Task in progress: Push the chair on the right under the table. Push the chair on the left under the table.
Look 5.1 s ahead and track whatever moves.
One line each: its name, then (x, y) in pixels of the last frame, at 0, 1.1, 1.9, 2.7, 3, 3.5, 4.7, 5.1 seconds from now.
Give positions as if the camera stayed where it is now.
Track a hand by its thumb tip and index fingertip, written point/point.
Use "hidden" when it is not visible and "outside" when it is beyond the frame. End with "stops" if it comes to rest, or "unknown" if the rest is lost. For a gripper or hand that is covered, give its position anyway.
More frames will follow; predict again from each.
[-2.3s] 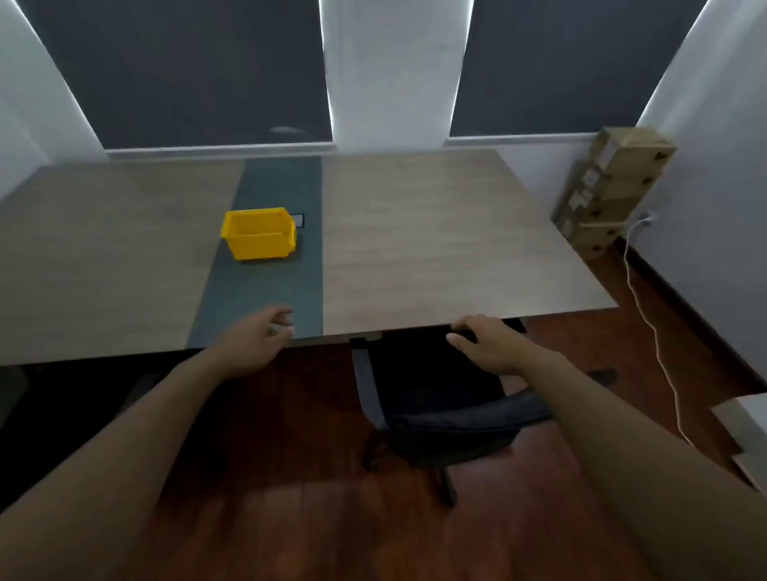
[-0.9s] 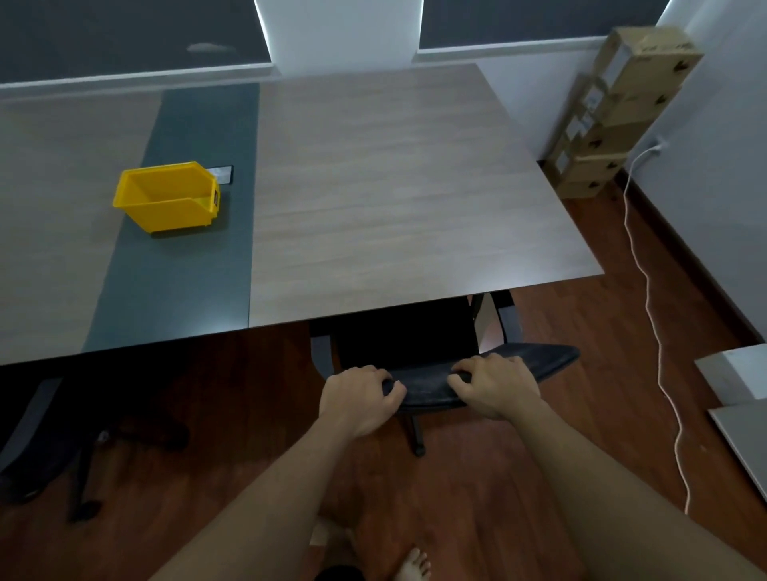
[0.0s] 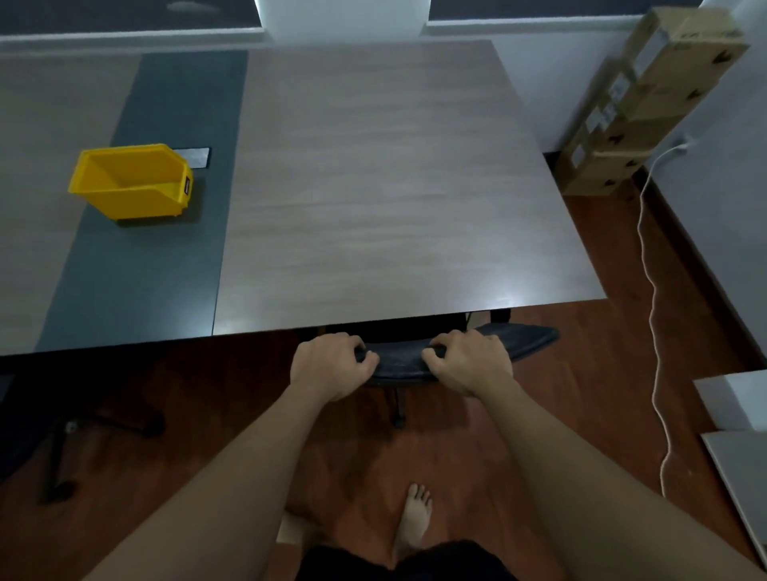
black office chair: (413, 357) (431, 360) stops
black office chair: (24, 425) (24, 425) (24, 425) (24, 425) outside outside outside outside
left hand: (375, 350)/(361, 351) (5, 414)/(19, 411) outside outside outside outside outside outside
right hand: (427, 349)/(435, 348) (110, 376)/(165, 344) outside outside outside outside outside outside

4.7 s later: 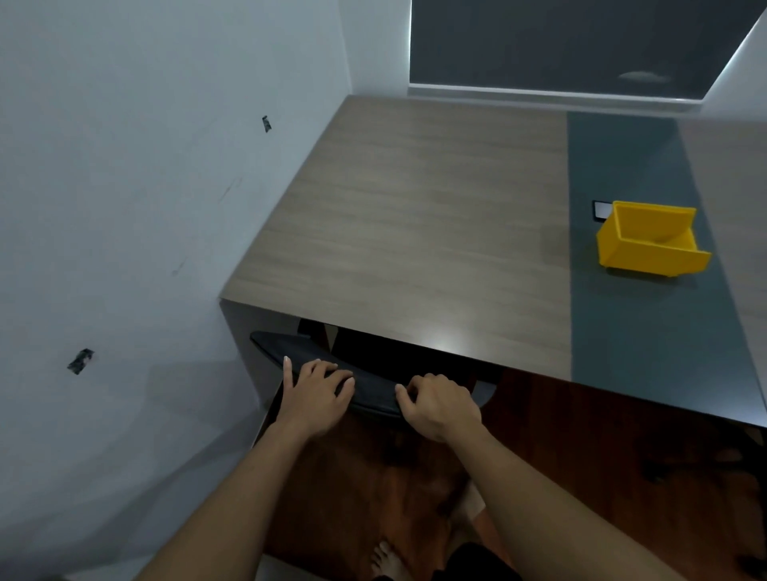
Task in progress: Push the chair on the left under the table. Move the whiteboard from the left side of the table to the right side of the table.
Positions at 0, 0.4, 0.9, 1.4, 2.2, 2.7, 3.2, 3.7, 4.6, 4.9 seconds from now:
black office chair: (372, 386) (360, 366) (359, 358) (378, 355) (583, 381) stops
left hand: (349, 375)/(350, 370) (341, 349)/(342, 348) (342, 337)/(344, 342) (367, 344)/(360, 338) (578, 378)/(561, 357) (668, 408)/(638, 385) (675, 380)/(643, 352) (627, 365)/(614, 334) (622, 366)/(612, 333) (620, 362)/(610, 329)
right hand: (396, 384)/(413, 393) (387, 355)/(402, 365) (388, 347)/(406, 362) (420, 337)/(442, 359) (704, 403)/(711, 396) outside (725, 399)/(728, 378) (695, 379)/(710, 355) (688, 380)/(705, 353) (685, 375)/(702, 349)

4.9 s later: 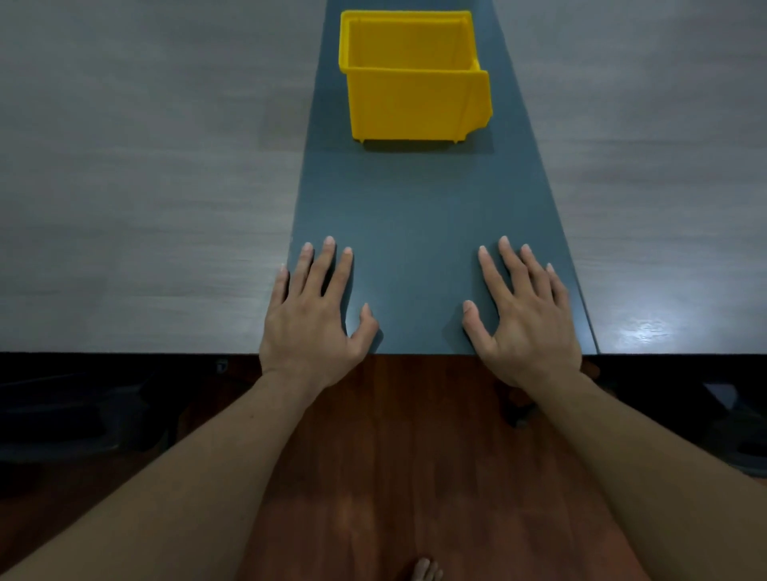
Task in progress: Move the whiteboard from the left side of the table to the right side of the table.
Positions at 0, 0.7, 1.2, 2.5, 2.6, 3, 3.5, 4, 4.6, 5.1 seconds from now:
left hand: (364, 304)/(342, 245) (364, 285)/(340, 229) (368, 280)/(342, 225) (366, 280)/(343, 218) (366, 279)/(344, 217) (334, 238)/(307, 186) (69, 130)/(70, 69) outside unknown
right hand: (472, 301)/(493, 249) (467, 282)/(487, 233) (467, 278)/(487, 230) (467, 276)/(493, 217) (466, 274)/(493, 217) (484, 252)/(519, 207) (525, 175)/(574, 132) outside unknown

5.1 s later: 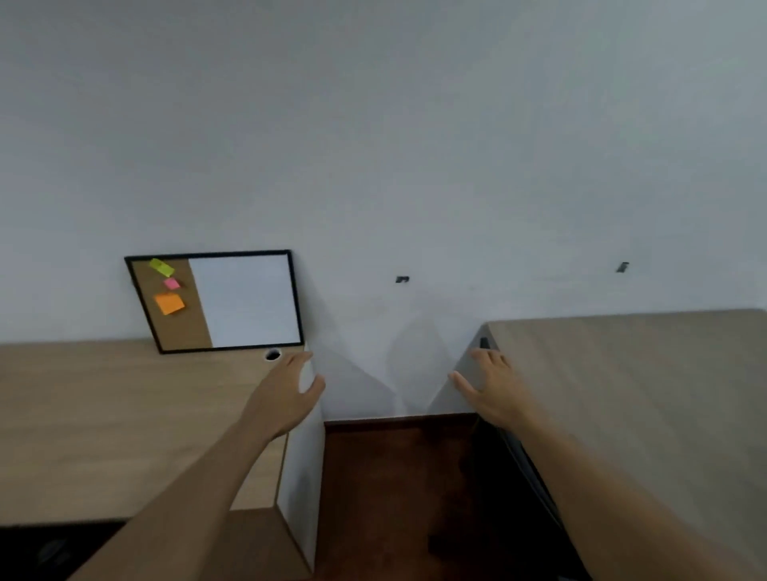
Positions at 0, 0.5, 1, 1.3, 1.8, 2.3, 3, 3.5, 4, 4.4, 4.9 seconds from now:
black-framed whiteboard with cork panel and sticky notes: (219, 302) (219, 302) (219, 302) (219, 302) (219, 302) (221, 295) (220, 303) (251, 306) (306, 304) (373, 289) (447, 300)
left hand: (322, 374)/(309, 353) (200, 346)/(191, 333) (152, 325)/(136, 321) (152, 304)/(137, 303) (136, 280)/(125, 278) (141, 268)/(117, 275) (120, 279)/(124, 284) (156, 277)/(157, 280) (215, 267)/(214, 270) (283, 254)/(281, 257) (369, 260)/(367, 261)
right hand: (450, 370)/(470, 351) (316, 324)/(336, 308) (277, 286)/(294, 276) (275, 273)/(292, 266) (273, 267)/(290, 265) (282, 265)/(291, 272) (291, 271)/(291, 274) (330, 283)/(330, 282) (400, 281)/(400, 282) (481, 277)/(481, 268) (556, 290)/(553, 287)

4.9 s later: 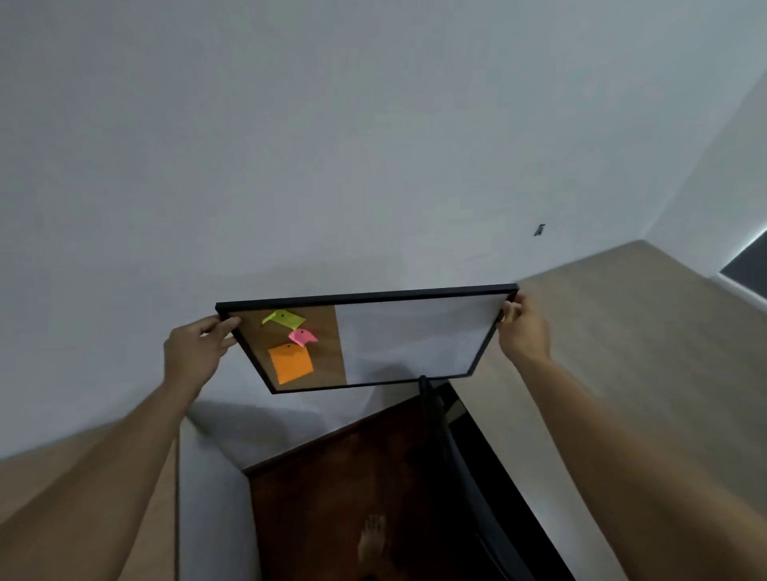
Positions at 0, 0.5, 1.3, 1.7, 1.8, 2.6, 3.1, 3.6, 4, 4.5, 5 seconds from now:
black-framed whiteboard with cork panel and sticky notes: (369, 340) (380, 306) (378, 288) (399, 280) (409, 277) (464, 253) (487, 241) (492, 238) (489, 243) stops
left hand: (237, 319)/(236, 319) (279, 292)/(273, 294) (285, 291)/(282, 304) (316, 281)/(311, 290) (330, 277)/(325, 284) (386, 271)/(390, 262) (417, 263)/(421, 251) (423, 259)/(426, 248) (425, 260)/(427, 251) (428, 272)/(432, 263) (502, 316)/(513, 312)
right hand: (510, 311)/(504, 305) (487, 265)/(485, 270) (434, 254)/(445, 257) (416, 278)/(433, 273) (417, 283)/(433, 277) (449, 277)/(473, 267) (455, 265)/(482, 261) (458, 263)/(485, 262) (461, 264)/(473, 259) (477, 282)/(493, 282) (543, 345)/(560, 349)

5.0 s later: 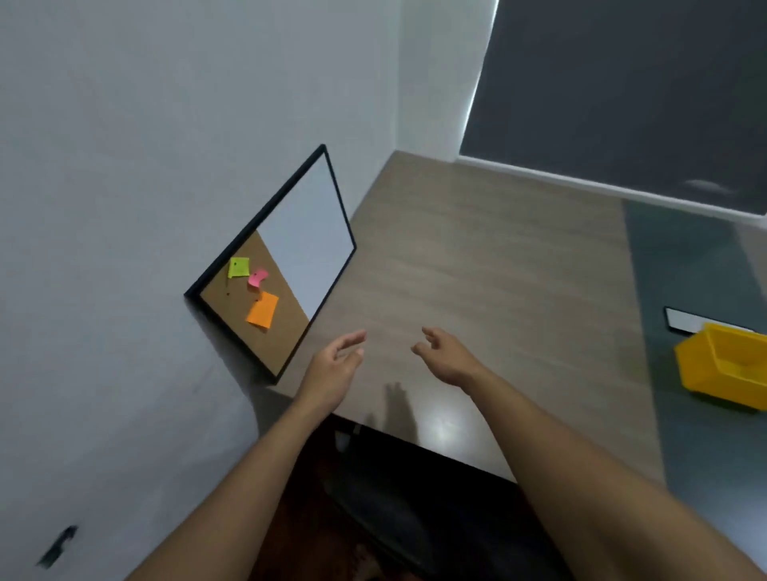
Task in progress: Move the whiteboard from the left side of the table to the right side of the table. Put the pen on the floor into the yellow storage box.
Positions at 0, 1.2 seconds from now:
left hand: (360, 353)/(366, 337) outside
right hand: (412, 346)/(424, 330) outside

